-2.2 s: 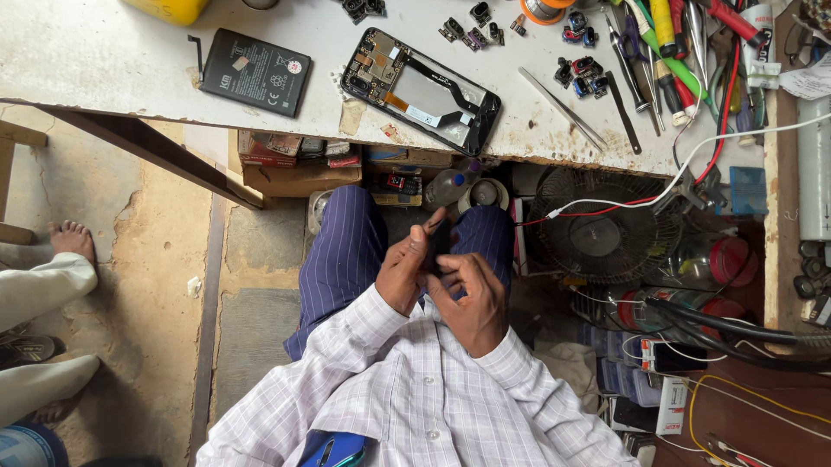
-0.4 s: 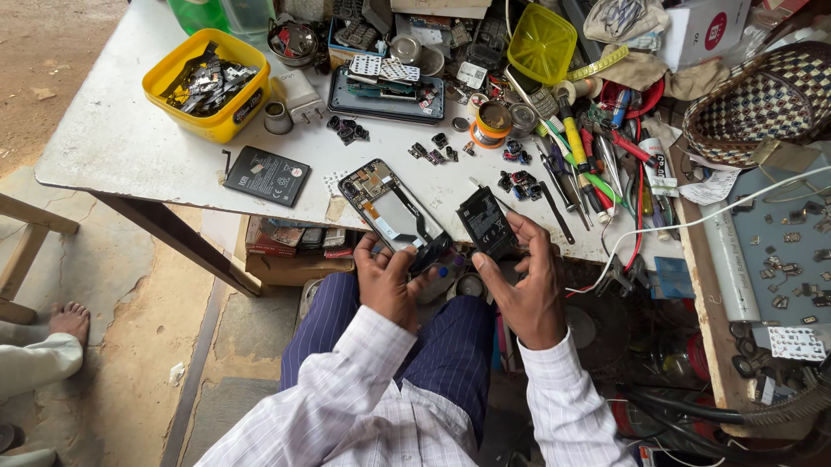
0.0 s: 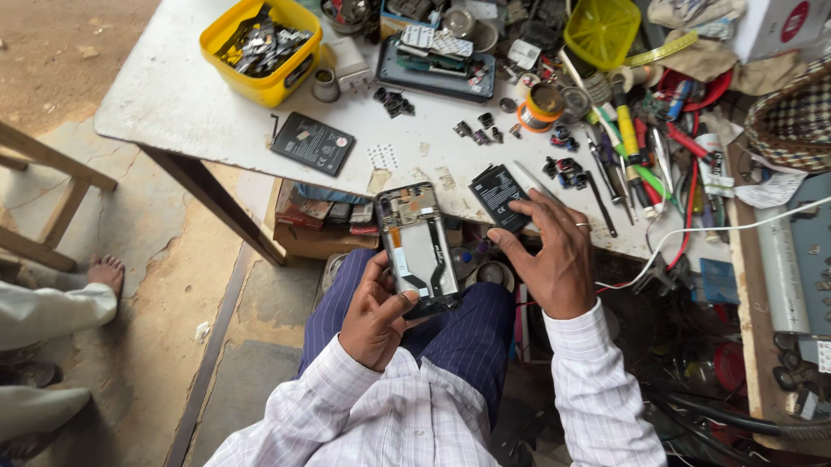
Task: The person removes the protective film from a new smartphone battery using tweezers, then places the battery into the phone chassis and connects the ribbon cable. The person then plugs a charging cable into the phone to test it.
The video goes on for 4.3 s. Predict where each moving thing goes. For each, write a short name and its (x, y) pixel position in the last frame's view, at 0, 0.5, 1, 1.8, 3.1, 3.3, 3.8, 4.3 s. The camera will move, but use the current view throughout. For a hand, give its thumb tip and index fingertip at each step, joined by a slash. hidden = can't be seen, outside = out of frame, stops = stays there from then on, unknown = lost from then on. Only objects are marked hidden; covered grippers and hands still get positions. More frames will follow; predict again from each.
open smartphone chassis: (418, 249) (422, 300) (418, 295) (428, 289) (416, 280) (416, 281) (424, 287) (431, 302)
left hand: (413, 297)/(402, 251) (415, 350)/(411, 280) (418, 346)/(406, 275) (425, 341)/(416, 268) (423, 311)/(410, 260) (434, 319)/(414, 263) (444, 330)/(416, 261) (444, 349)/(417, 263)
right hand: (490, 232)/(514, 203) (445, 292)/(447, 267) (449, 297)/(460, 290) (420, 290)/(420, 265) (425, 391)/(420, 385) (421, 389)/(417, 379) (441, 294)/(485, 225) (427, 314)/(427, 283)

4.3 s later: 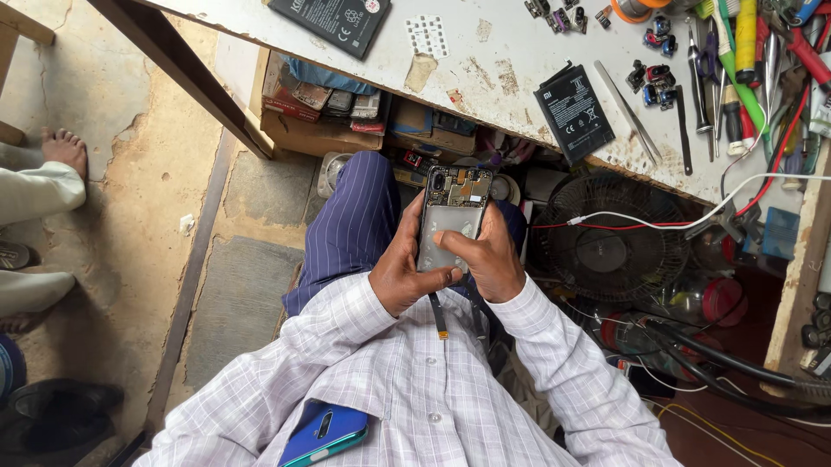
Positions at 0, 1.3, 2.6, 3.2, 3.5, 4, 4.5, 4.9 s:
black Mi phone battery: (574, 114) (574, 114) (574, 114) (574, 114) (574, 114) (578, 185) (573, 202) (486, 247)
open smartphone chassis: (453, 226) (458, 220) (465, 235) (475, 237) (486, 235) (473, 229) stops
left hand: (461, 275)/(438, 178) (458, 274)/(436, 184) (466, 284)/(458, 196) (456, 252)/(466, 193) (472, 262)/(474, 195) (464, 268)/(461, 189) stops
right hand: (443, 236)/(445, 200) (456, 215)/(452, 191) (482, 207)/(512, 190) (563, 176)/(615, 150) (546, 148)/(617, 84) (588, 202)/(659, 158) (579, 216)/(631, 194) (517, 241)/(533, 215)

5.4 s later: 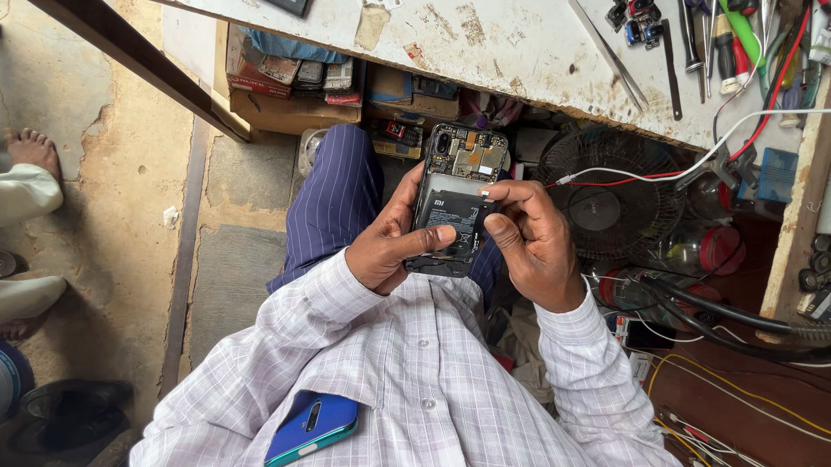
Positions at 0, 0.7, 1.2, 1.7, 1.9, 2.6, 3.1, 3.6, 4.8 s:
black Mi phone battery: (451, 230) (444, 213) (444, 214) (448, 213) (443, 214) (436, 220) (440, 218) (445, 220) (447, 215)
open smartphone chassis: (456, 200) (447, 199) (447, 203) (449, 203) (446, 201) (439, 204) (443, 204) (449, 204) (451, 199)
left hand: (446, 235)/(442, 161) (438, 223)/(434, 164) (445, 218)/(442, 167) (435, 196)/(452, 170) (433, 192)/(451, 178) (437, 183)/(444, 192) (440, 186)/(444, 196) (434, 190)/(447, 169) (439, 197)/(454, 167)
right hand: (491, 218)/(487, 195) (474, 216)/(513, 153) (480, 191)/(509, 135) (476, 190)/(507, 136) (469, 197)/(503, 137) (462, 199)/(489, 140) (462, 193)/(492, 139) (470, 189)/(504, 137) (469, 199)/(476, 183)

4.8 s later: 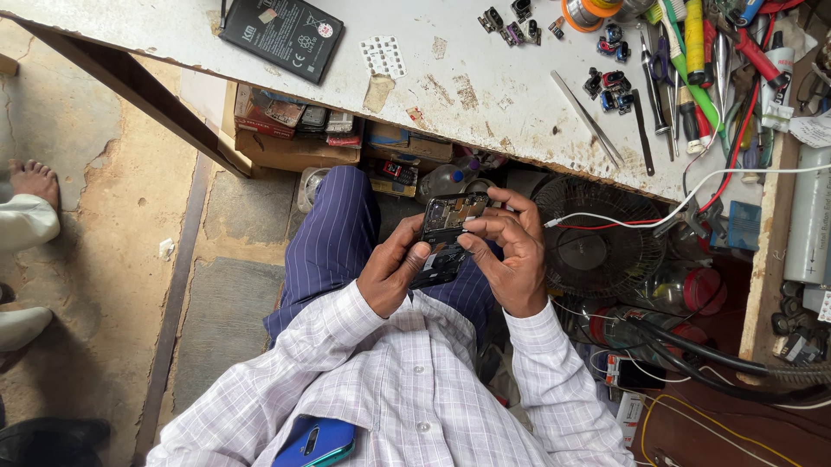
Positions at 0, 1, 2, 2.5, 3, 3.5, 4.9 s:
black Mi phone battery: (441, 256) (442, 260) (510, 202) (498, 158) (486, 116) (486, 116) (511, 109)
open smartphone chassis: (445, 240) (447, 246) (425, 249) (406, 252) (406, 254) (407, 254) (413, 260)
left hand: (434, 239)/(449, 210) (431, 234)/(452, 210) (409, 230)/(427, 203) (388, 232)/(407, 204) (385, 237)/(405, 212) (387, 234)/(407, 210) (394, 237)/(418, 215)
right hand: (462, 240)/(469, 225) (464, 272)/(471, 262) (528, 168)/(514, 164) (458, 99)/(471, 68) (479, 157)/(483, 113) (468, 156)/(463, 80) (498, 159)/(484, 133)

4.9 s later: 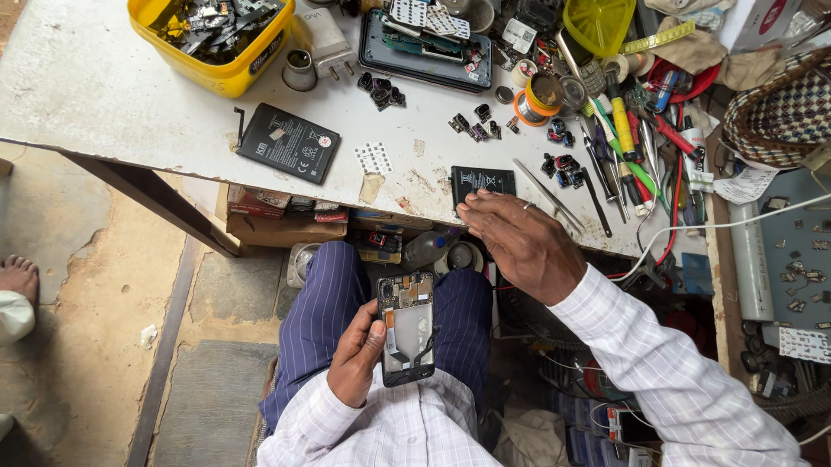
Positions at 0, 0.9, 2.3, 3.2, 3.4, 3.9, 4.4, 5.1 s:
open smartphone chassis: (406, 328) (393, 325) (401, 323) (378, 322) (382, 321) (380, 324) (379, 325) (387, 320)
left hand: (387, 308)/(407, 284) (373, 303)/(387, 276) (380, 304)/(399, 284) (353, 302)/(368, 275) (357, 303)/(373, 276) (355, 305)/(369, 277) (353, 308)/(370, 279) (365, 301)/(383, 275)
right hand: (477, 230)/(462, 209) (538, 192)/(550, 158) (397, 194)/(377, 143) (561, 168)/(572, 146) (542, 195)/(555, 173) (545, 207)/(544, 178) (491, 240)/(471, 210) (506, 245)/(470, 218)

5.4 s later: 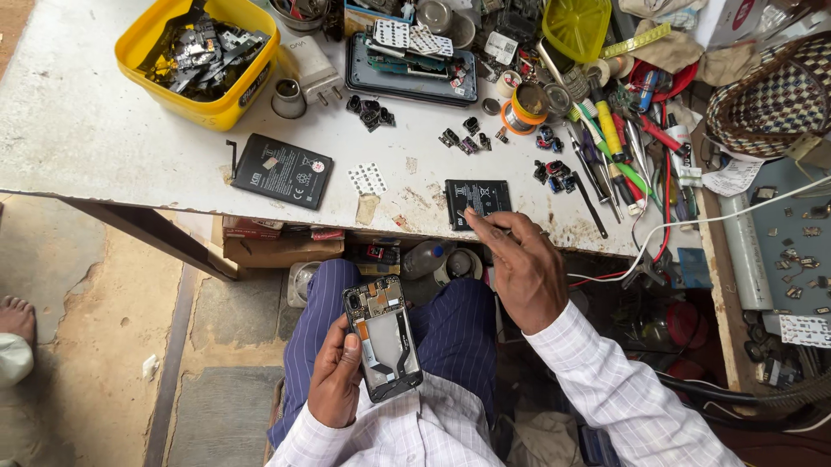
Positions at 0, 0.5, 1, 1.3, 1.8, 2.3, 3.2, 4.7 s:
black Mi phone battery: (478, 205) (478, 205) (478, 205) (478, 205) (478, 205) (487, 202) (475, 300) (469, 346)
open smartphone chassis: (383, 339) (394, 336) (387, 334) (388, 336) (387, 335) (396, 320) (415, 327) (413, 328)
left hand: (358, 323)/(371, 295) (370, 319)/(384, 294) (362, 321)/(374, 293) (362, 322)/(374, 295) (362, 319)/(375, 290) (369, 304)/(386, 275) (397, 370)/(398, 291) (415, 369)/(389, 287)
right hand: (500, 243)/(471, 210) (502, 252)/(462, 216) (557, 216)/(536, 183) (435, 262)/(448, 196) (441, 251)/(457, 191) (463, 225)/(466, 153) (492, 294)/(504, 276) (489, 336)/(493, 320)

